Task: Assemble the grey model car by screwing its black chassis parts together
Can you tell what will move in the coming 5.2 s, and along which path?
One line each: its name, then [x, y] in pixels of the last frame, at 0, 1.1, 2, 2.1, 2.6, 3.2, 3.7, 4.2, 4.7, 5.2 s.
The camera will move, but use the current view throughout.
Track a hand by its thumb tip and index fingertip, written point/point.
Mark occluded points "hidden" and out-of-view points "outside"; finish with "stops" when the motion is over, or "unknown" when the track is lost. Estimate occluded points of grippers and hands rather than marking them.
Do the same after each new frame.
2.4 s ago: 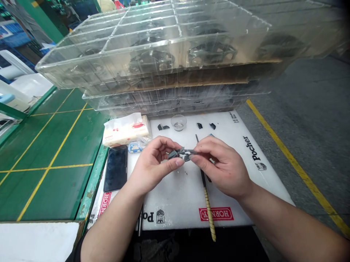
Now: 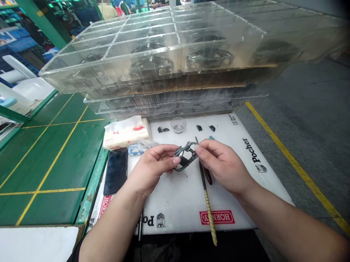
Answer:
grey model car body: [186, 156] [183, 160] [187, 156] [186, 155] [183, 161] [184, 163] [186, 168] [185, 169] [179, 162] [180, 177]
left hand: [183, 160]/[178, 149] [181, 154]/[179, 147] [184, 166]/[180, 150] [183, 166]/[179, 148] [179, 154]/[178, 148] [185, 164]/[183, 153] [192, 176]/[188, 162] [190, 177]/[187, 162] [183, 171]/[180, 163] [185, 179]/[189, 176]
right hand: [193, 145]/[197, 158] [192, 145]/[194, 157] [195, 143]/[197, 156] [195, 143]/[198, 156] [191, 147]/[194, 157] [190, 147]/[190, 155] [188, 150]/[187, 156] [189, 152]/[186, 152] [187, 173]/[194, 155] [189, 178]/[193, 173]

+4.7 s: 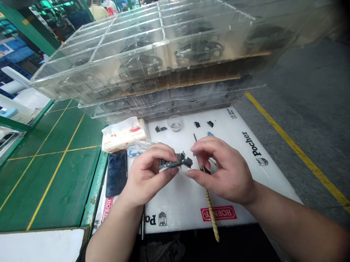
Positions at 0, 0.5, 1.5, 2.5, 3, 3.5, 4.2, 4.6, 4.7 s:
grey model car body: [175, 162] [176, 176] [170, 155] [168, 157] [175, 164] [177, 167] [176, 166] [178, 169] [178, 169]
left hand: [179, 170]/[176, 162] [182, 178]/[184, 175] [168, 156]/[168, 154] [163, 158]/[166, 157] [176, 169]/[173, 168] [179, 172]/[175, 170] [173, 168]/[174, 167] [173, 171]/[176, 169] [174, 171]/[176, 169]
right hand: [183, 172]/[190, 154] [185, 177]/[188, 172] [185, 174]/[182, 163] [184, 176]/[177, 162] [185, 164]/[183, 157] [185, 166]/[191, 169] [183, 167]/[193, 172] [184, 165]/[189, 171] [186, 163]/[190, 171]

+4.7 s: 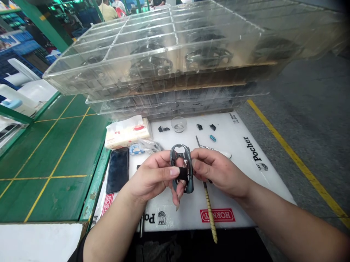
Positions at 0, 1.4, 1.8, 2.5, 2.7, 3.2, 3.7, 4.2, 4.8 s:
grey model car body: [182, 168] [170, 146] [166, 143] [164, 145] [164, 145] [166, 147] [168, 148] stops
small file with dark red handle: [204, 158] [204, 158] [201, 151] [194, 150] [194, 152] [194, 150] [193, 153] [190, 153] [186, 155]
left hand: [178, 170]/[180, 168] [174, 149]/[177, 143] [162, 140]/[173, 138] [158, 139]/[168, 132] [159, 140]/[170, 134] [160, 142]/[172, 137] [162, 145]/[172, 135] [164, 148]/[175, 135] [164, 148]/[174, 134]
right hand: [190, 162]/[192, 171] [200, 149]/[206, 159] [204, 154]/[209, 163] [196, 156]/[187, 148] [195, 158]/[191, 152] [198, 157]/[187, 150] [197, 161]/[186, 152] stops

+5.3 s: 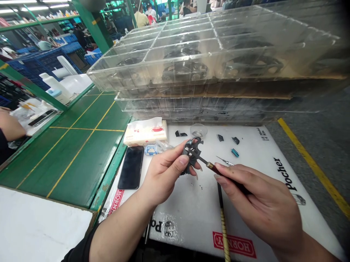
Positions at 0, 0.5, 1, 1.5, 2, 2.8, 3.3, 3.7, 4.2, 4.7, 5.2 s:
grey model car body: [190, 156] [189, 155] [182, 146] [185, 149] [184, 150] [186, 152] [187, 156] [187, 158] [188, 159] [187, 159] [174, 144]
small file with dark red handle: [218, 171] [217, 169] [218, 167] [214, 170] [211, 170] [213, 170] [215, 172] [217, 173] [216, 173] [216, 173] [221, 157]
left hand: [188, 158]/[196, 141] [184, 151]/[194, 140] [185, 155]/[178, 148] [190, 162]/[179, 156] [189, 162]/[176, 157] [192, 164]/[177, 161] [194, 168]/[183, 165] [194, 169]/[181, 166] [194, 171]/[183, 167] [195, 171]/[181, 168] [174, 143]/[169, 135]
right hand: [221, 175]/[211, 167] [219, 172]/[210, 164] [223, 173]/[210, 159] [220, 178]/[206, 160] [219, 179]/[206, 160] [221, 182]/[208, 162] [228, 182]/[209, 166] [227, 182]/[211, 167] [227, 181]/[211, 166] [224, 182]/[209, 164] [230, 168]/[215, 152]

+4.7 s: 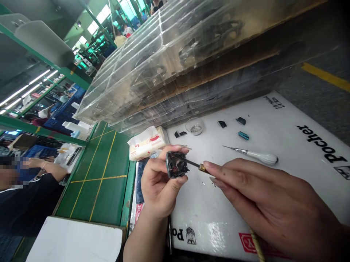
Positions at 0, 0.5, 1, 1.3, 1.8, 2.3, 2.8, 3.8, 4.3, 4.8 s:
grey model car body: [177, 164] [162, 152] [173, 157] [175, 160] [201, 179] [202, 183] [198, 181] [200, 182] [197, 176] [197, 175]
small file with dark red handle: [209, 172] [218, 149] [223, 156] [226, 161] [233, 173] stops
left hand: [187, 175]/[172, 175] [159, 152]/[158, 144] [180, 158]/[168, 156] [187, 163]/[173, 138] [205, 181]/[203, 150] [206, 188]/[205, 153] [198, 182]/[200, 152] [201, 187]/[201, 152] [200, 182]/[195, 147] [201, 182]/[195, 148]
right hand: [222, 179]/[198, 165] [230, 160]/[210, 147] [226, 169]/[223, 169] [226, 168]/[225, 167] [201, 170]/[212, 176] [202, 170]/[222, 180] [201, 180]/[209, 169] [203, 180]/[218, 183] [203, 184]/[220, 184] [202, 183]/[219, 183]

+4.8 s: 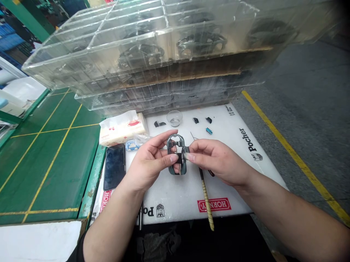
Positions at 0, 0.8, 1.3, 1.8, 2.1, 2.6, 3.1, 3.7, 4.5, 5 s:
right hand: [181, 159]/[192, 161] [183, 151]/[186, 156] [182, 152]/[187, 155] [182, 153]/[189, 159] [181, 156]/[189, 159] [185, 152]/[193, 161] [186, 150]/[194, 161] [183, 151]/[193, 161] [183, 152]/[191, 161] [180, 158]/[186, 159]

